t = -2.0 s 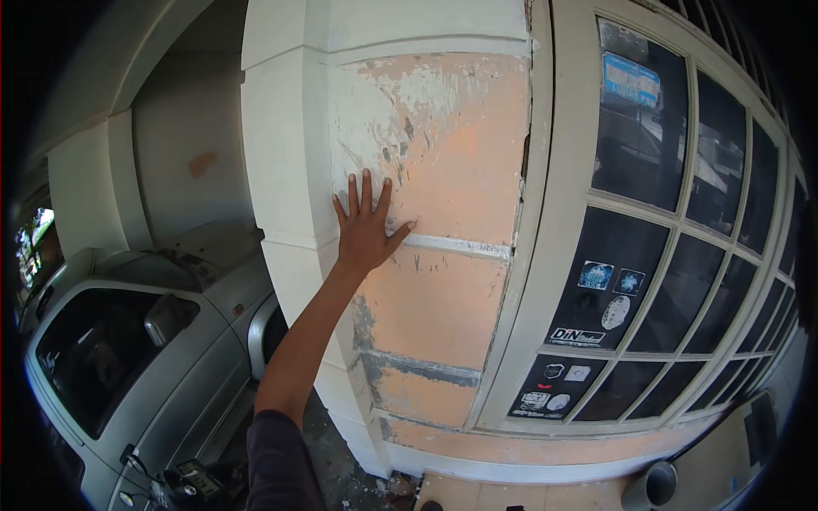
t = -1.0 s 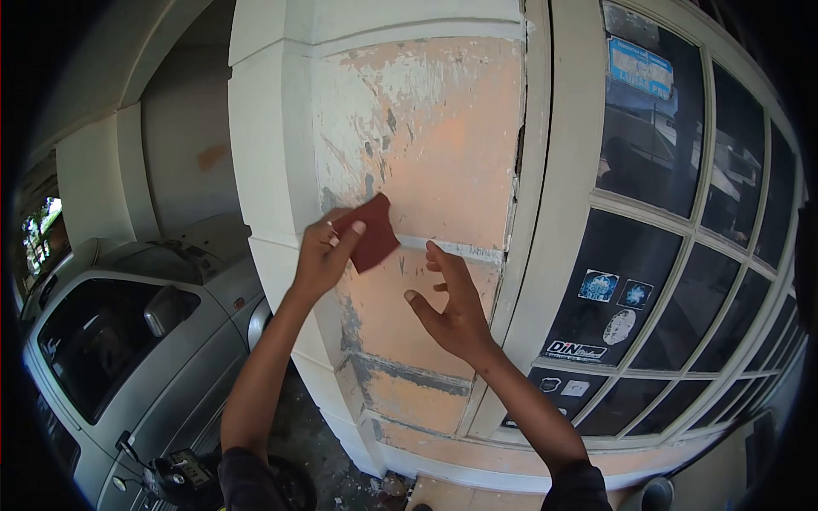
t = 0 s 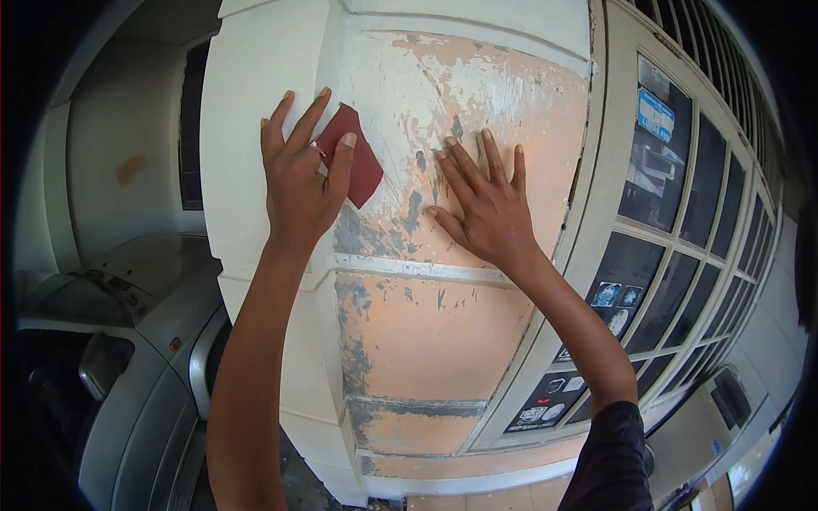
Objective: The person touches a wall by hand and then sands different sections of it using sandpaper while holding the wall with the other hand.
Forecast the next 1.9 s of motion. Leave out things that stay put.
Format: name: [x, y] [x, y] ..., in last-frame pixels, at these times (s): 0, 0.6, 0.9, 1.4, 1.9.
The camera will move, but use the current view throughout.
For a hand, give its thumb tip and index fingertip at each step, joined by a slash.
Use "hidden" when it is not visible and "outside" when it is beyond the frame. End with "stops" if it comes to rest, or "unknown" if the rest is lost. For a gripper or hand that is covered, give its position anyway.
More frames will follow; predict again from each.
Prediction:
right hand: [429, 209]/[441, 157] [401, 226]/[411, 170] [401, 228]/[412, 172] [475, 135]/[516, 94] [487, 217]/[522, 170]

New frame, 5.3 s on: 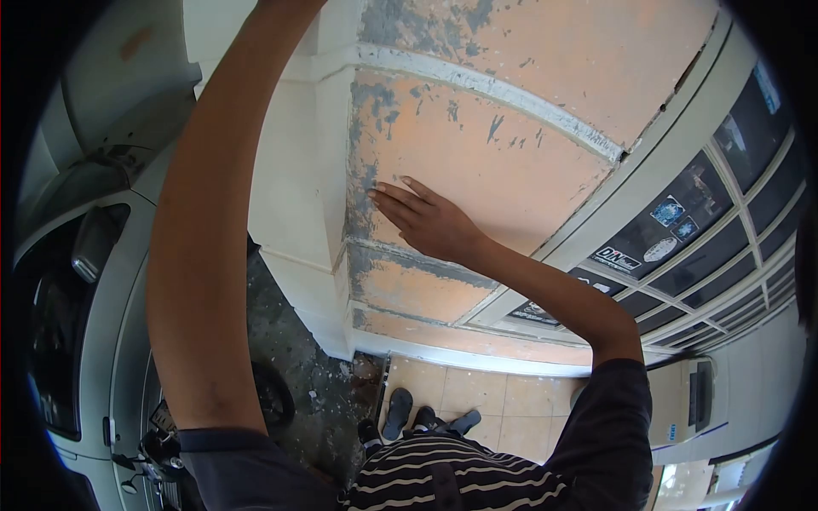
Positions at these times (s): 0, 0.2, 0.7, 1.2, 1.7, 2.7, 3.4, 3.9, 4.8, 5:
red sandpaper with blue-and-white backing: hidden outside [493, 178] [521, 184] hidden hidden hidden hidden hidden hidden
right hand: [398, 226]/[380, 197] [399, 227]/[376, 200] [552, 184]/[544, 157] [531, 189]/[510, 142] unknown

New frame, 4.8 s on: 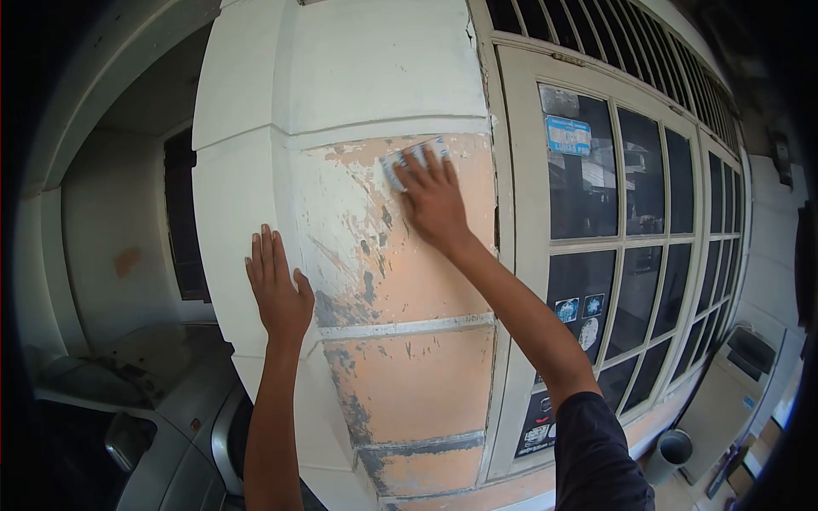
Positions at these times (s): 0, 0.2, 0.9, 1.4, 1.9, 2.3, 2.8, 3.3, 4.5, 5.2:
red sandpaper with blue-and-white backing: [415, 165] [400, 170] [399, 138] [436, 150] [410, 170] [415, 151] [460, 146] [436, 143] [474, 142] [354, 184]
right hand: [405, 193]/[397, 165] [394, 197]/[386, 172] [389, 158]/[385, 137] [422, 172]/[416, 147] [401, 193]/[396, 169] [400, 168]/[400, 147] [437, 159]/[440, 136] [415, 157]/[419, 137] [458, 156]/[457, 134] [344, 208]/[341, 186]

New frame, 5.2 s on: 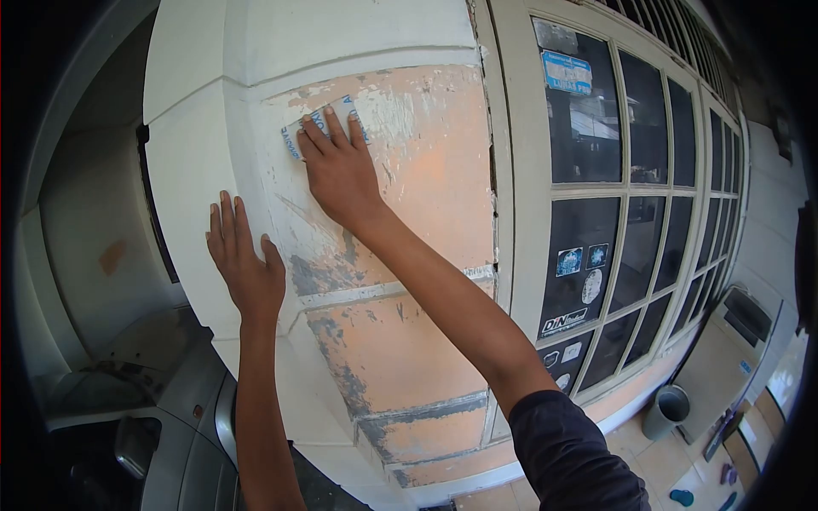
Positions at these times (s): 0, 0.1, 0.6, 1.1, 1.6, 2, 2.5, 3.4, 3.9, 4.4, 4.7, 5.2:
red sandpaper with blue-and-white backing: [323, 129] [395, 113] [453, 119] [462, 136] [454, 147] [449, 131] [354, 181] [341, 206] [388, 211] [465, 213] [369, 236] [458, 253]
right hand: [313, 157]/[308, 134] [380, 138]/[377, 112] [431, 136]/[433, 109] [435, 155]/[436, 127] [427, 175]/[427, 142] [431, 158]/[428, 126] [348, 211]/[335, 181] [337, 238]/[328, 210] [381, 243]/[372, 211] [423, 234]/[423, 201] [363, 272]/[355, 241] [425, 275]/[421, 242]

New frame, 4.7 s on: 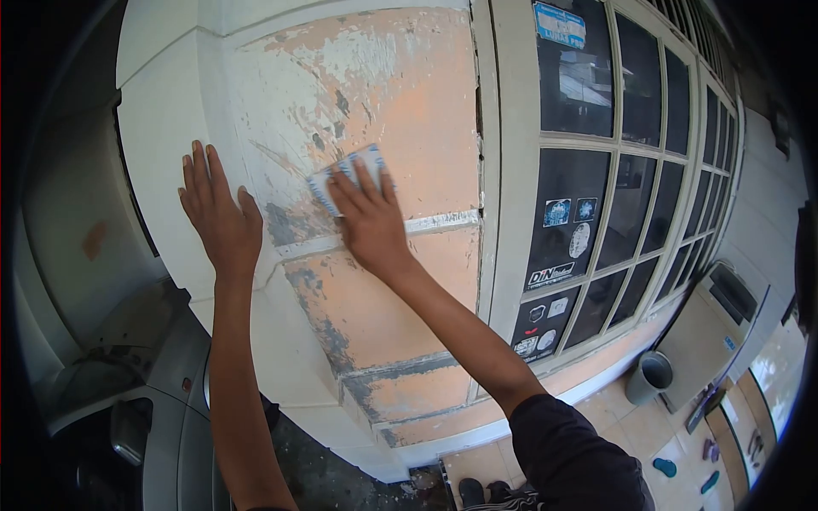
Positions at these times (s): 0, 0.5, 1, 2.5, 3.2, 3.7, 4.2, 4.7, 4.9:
red sandpaper with blue-and-white backing: [348, 179] [442, 196] [442, 204] [321, 213] [308, 213] [284, 209] [306, 207] [310, 203] [436, 180]
right hand: [341, 217]/[333, 184] [407, 219]/[403, 184] [424, 228]/[425, 191] [336, 243]/[313, 232] [330, 236]/[308, 239] [304, 230]/[283, 233] [325, 229]/[307, 232] [330, 227]/[309, 228] [437, 209]/[417, 204]

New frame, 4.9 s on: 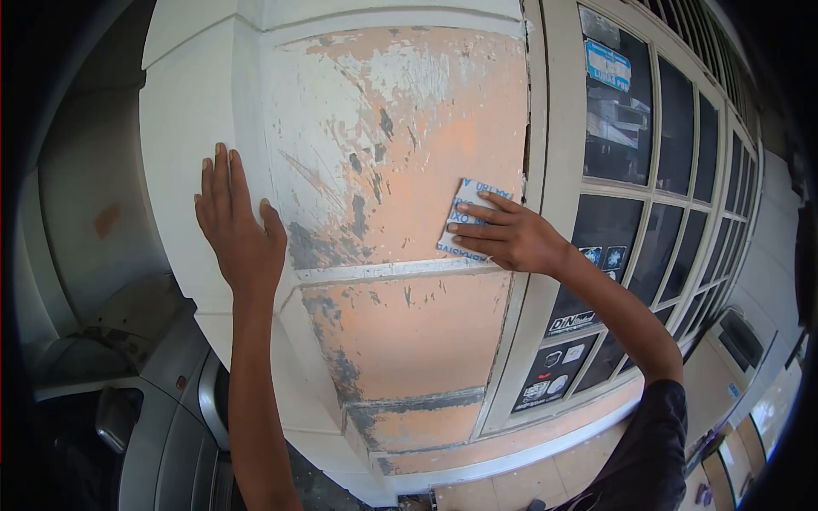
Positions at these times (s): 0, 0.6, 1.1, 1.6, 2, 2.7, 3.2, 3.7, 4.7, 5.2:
red sandpaper with blue-and-white backing: [476, 220] [363, 229] [368, 242] [508, 221] [378, 209] [476, 174] [406, 180] [350, 188] [322, 123] [333, 88]
right hand: [473, 250]/[453, 243] [380, 257]/[363, 259] [384, 271]/[359, 265] [512, 255]/[492, 236] [390, 242]/[366, 236] [488, 209]/[466, 200] [424, 215]/[397, 209] [364, 224]/[343, 219] [328, 150]/[309, 151] [342, 117]/[325, 119]

